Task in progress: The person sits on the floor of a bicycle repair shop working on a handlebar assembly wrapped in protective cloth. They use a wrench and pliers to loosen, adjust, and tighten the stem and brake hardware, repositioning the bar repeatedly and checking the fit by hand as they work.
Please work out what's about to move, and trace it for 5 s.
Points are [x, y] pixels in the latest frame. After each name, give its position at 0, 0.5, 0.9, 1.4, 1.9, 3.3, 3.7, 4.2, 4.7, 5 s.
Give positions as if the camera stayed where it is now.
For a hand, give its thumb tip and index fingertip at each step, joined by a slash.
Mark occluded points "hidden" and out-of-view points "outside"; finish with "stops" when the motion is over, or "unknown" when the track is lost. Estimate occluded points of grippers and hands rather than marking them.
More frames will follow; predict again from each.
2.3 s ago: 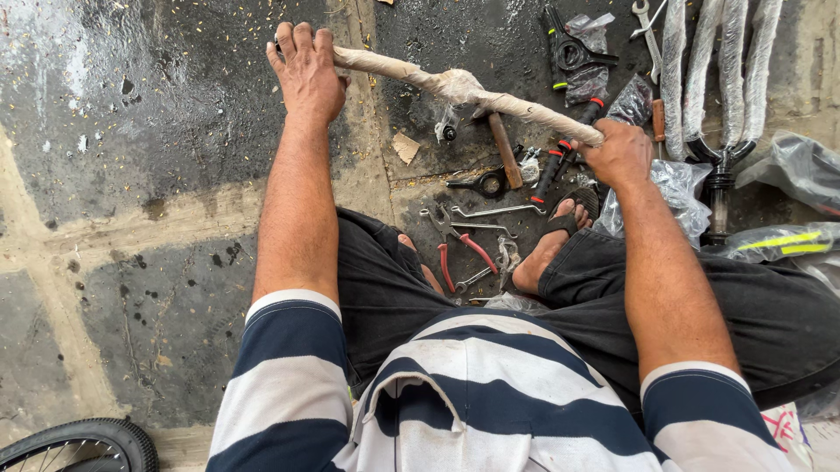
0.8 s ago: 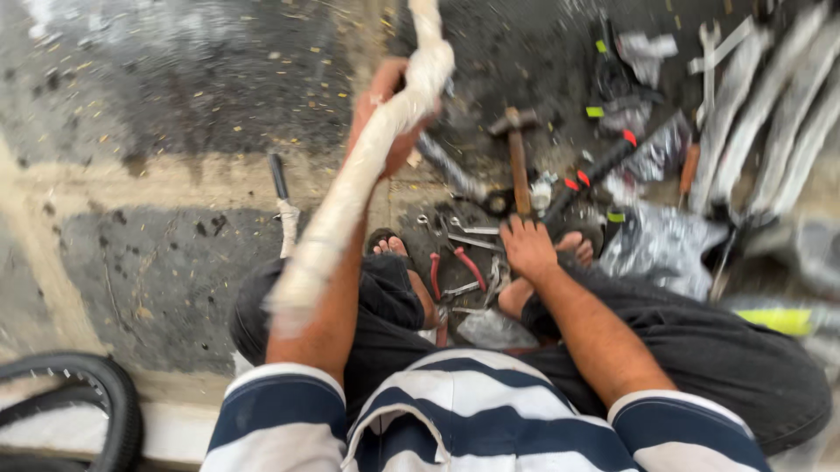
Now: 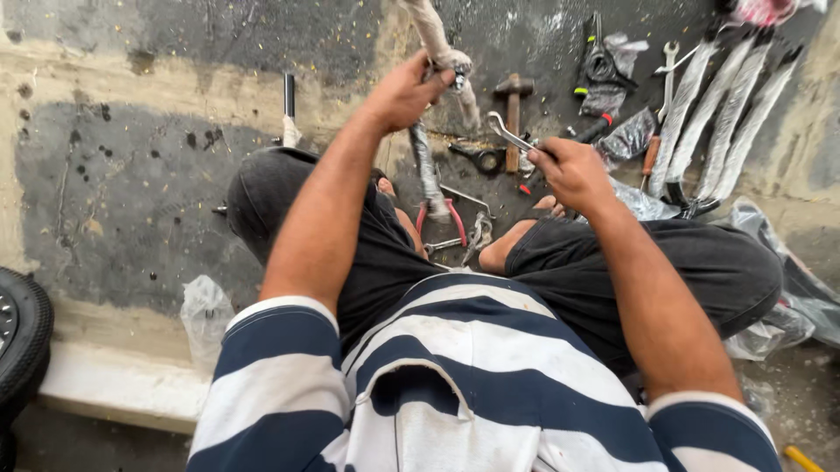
cloth-wrapped handlebar with stem: [450, 63] [463, 76] [438, 86] [444, 100] [456, 71] [461, 69] [504, 82] [515, 97] [515, 101] [519, 104]
silver offset ring wrench: [541, 153] [537, 107] [504, 107] [468, 138] [521, 121] [553, 109] [568, 115] [579, 130] [580, 136] [585, 140]
left hand: [455, 77]/[452, 67] [457, 105]/[449, 76] [439, 110]/[419, 90] [426, 116]/[414, 111] [459, 94]/[452, 70] [471, 104]/[460, 75] [507, 90]/[518, 87] [508, 84]/[525, 101] stops
right hand: [527, 153]/[534, 151] [507, 110]/[525, 112] [501, 121]/[506, 122] [444, 128]/[454, 128] [475, 121]/[488, 122] [508, 109]/[520, 101] [536, 105]/[532, 113] [539, 129]/[545, 124] [539, 132]/[546, 125] [543, 143]/[552, 123]

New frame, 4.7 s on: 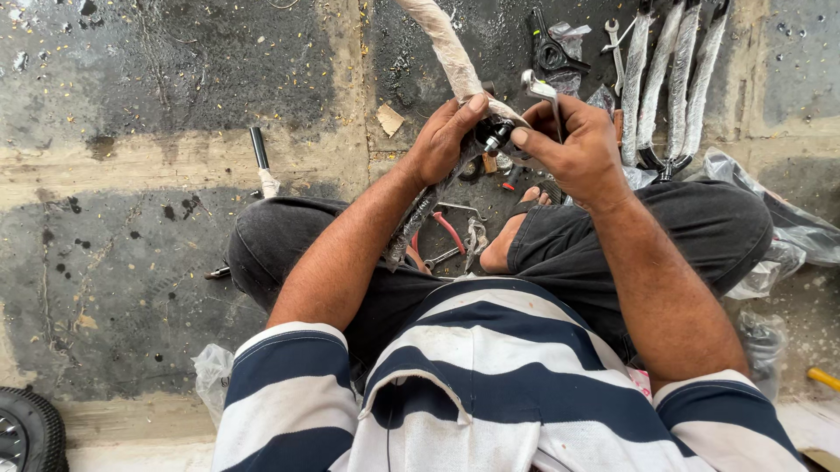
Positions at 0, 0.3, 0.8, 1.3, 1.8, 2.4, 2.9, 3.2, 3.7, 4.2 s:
cloth-wrapped handlebar with stem: [488, 110] [493, 112] [503, 111] [506, 116] [508, 116] stops
silver offset ring wrench: [560, 131] [566, 134] [573, 166] [573, 194] [573, 193] [578, 190] [582, 183] [583, 191] [586, 186] [573, 173]
left hand: [475, 98]/[496, 103] [479, 99]/[499, 106] [491, 101]/[511, 114] [493, 106]/[514, 116] stops
right hand: [519, 135]/[524, 127] [525, 144]/[529, 124] [524, 151]/[524, 131] [532, 164]/[533, 152] [532, 172]/[525, 146] [540, 176]/[527, 146] [534, 180]/[538, 166] [528, 185]/[537, 174] [526, 181]/[540, 174] [532, 159]/[536, 151]

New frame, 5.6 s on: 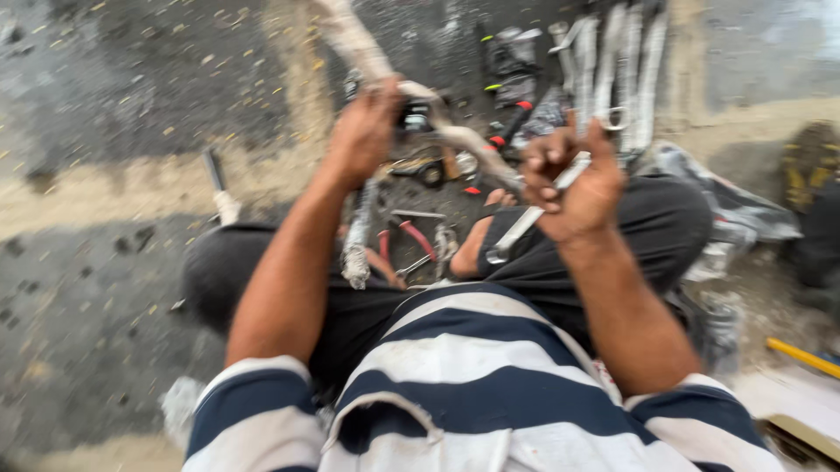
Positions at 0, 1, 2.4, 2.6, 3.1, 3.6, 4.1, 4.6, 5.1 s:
cloth-wrapped handlebar with stem: [407, 94] [381, 101] [382, 116] [386, 110] [400, 112] [399, 121] [392, 119] [416, 105] [425, 109]
silver offset ring wrench: [555, 189] [481, 173] [447, 155] [452, 158] [471, 134] [470, 144] [465, 155] [446, 149] [503, 134]
left hand: [391, 82]/[400, 101] [405, 120]/[359, 96] [385, 141]/[369, 123] [392, 133]/[372, 109] [403, 132]/[384, 111] [404, 142]/[385, 122] [391, 141]/[384, 123] [406, 124]/[400, 106] [418, 125]/[409, 110]
right hand: [598, 125]/[560, 160] [465, 175]/[466, 184] [429, 162]/[449, 160] [414, 160]/[426, 139] [427, 150]/[430, 150] [428, 156]/[428, 152] [449, 163]/[469, 168] [426, 148]/[432, 136] [455, 141]/[456, 137]

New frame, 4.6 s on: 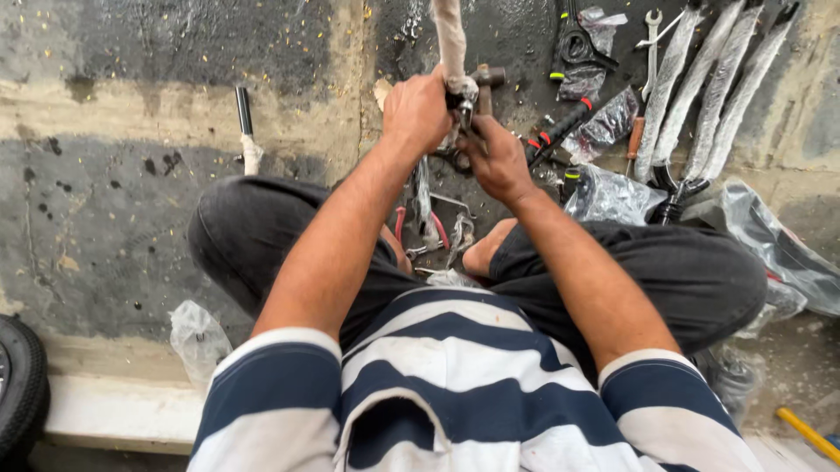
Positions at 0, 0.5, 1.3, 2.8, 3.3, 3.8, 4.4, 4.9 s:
cloth-wrapped handlebar with stem: [462, 88] [471, 94] [445, 89] [442, 101] [439, 105] [432, 99] [411, 106] [418, 101]
silver offset ring wrench: [483, 144] [548, 145] [449, 138] [511, 152] [466, 160] [509, 146] [469, 155] [495, 152]
left hand: [446, 107]/[445, 86] [459, 111]/[453, 92] [424, 109]/[423, 83] [438, 127]/[435, 97] [429, 123]/[424, 105] [427, 119]/[414, 99] [422, 144]/[407, 108] [421, 143]/[401, 107]
right hand: [462, 139]/[472, 126] [493, 140]/[496, 136] [416, 128]/[430, 134] [503, 161]/[533, 169] [434, 159]/[455, 148] [454, 151]/[457, 145] [468, 172]/[492, 173] [480, 168]/[507, 169]

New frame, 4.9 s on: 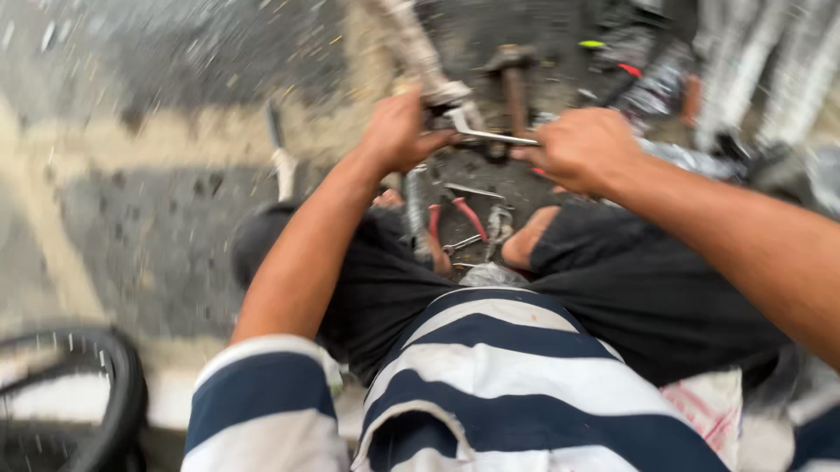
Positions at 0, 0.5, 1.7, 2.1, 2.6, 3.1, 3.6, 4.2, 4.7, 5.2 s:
cloth-wrapped handlebar with stem: [446, 96] [428, 106] [454, 121] [454, 123] [440, 117] [454, 112] [460, 123] [456, 116] [463, 119] [454, 113]
silver offset ring wrench: [532, 142] [488, 159] [499, 186] [504, 183] [461, 162] [534, 171] [540, 181] [491, 176] [551, 175] [485, 167]
left hand: [452, 139]/[429, 103] [435, 139]/[430, 89] [463, 109]/[448, 124] [462, 111]/[444, 124] [446, 106]/[430, 118] [467, 101]/[448, 115] [474, 118]/[455, 133] [471, 108]/[450, 121] [481, 112]/[459, 128] [471, 102]/[453, 116]
right hand: [517, 161]/[546, 158] [471, 162]/[498, 165] [487, 182]/[482, 173] [467, 172]/[484, 175] [429, 166]/[455, 163] [481, 167]/[485, 165] [479, 176]/[495, 175] [455, 174]/[473, 168] [484, 167]/[492, 169] [455, 159]/[473, 161]

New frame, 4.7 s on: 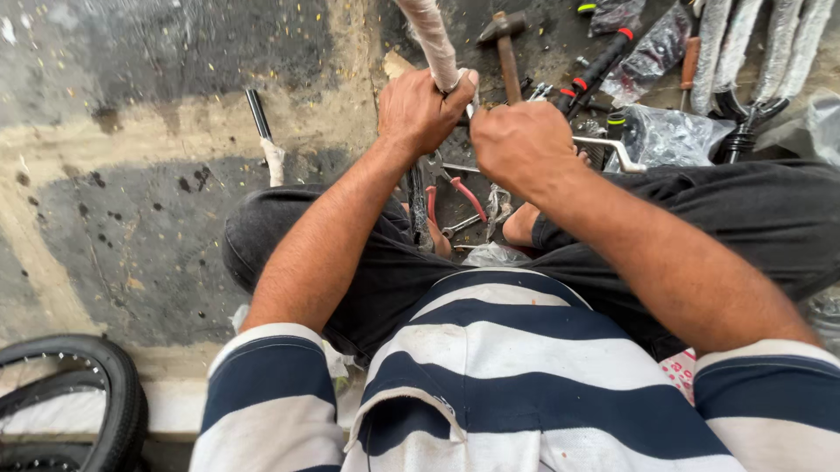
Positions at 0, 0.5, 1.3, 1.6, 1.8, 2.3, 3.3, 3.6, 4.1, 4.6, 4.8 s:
cloth-wrapped handlebar with stem: [458, 85] [448, 80] [448, 78] [455, 64] [451, 68] [454, 86] [465, 74] [456, 63] [464, 80] [461, 69] [465, 70]
silver offset ring wrench: [554, 139] [483, 137] [543, 126] [521, 127] [555, 113] [550, 137] [557, 116] [532, 117] [574, 113] [559, 103] [575, 101]
left hand: [477, 76]/[453, 96] [466, 65]/[446, 85] [463, 59]/[442, 85] [474, 46]/[447, 80] [471, 51]/[445, 83] [472, 75]/[453, 95] [479, 63]/[463, 83] [473, 50]/[455, 70] [478, 67]/[462, 86] [477, 59]/[460, 78] [481, 61]/[462, 79]
right hand: [483, 135]/[491, 137] [451, 130]/[470, 132] [471, 122]/[487, 127] [468, 112]/[480, 114] [481, 124]/[497, 124] [480, 130]/[497, 135] [482, 114]/[504, 123] [473, 109]/[493, 113] [492, 119]/[509, 124] [484, 119]/[504, 119] [494, 112]/[508, 118]

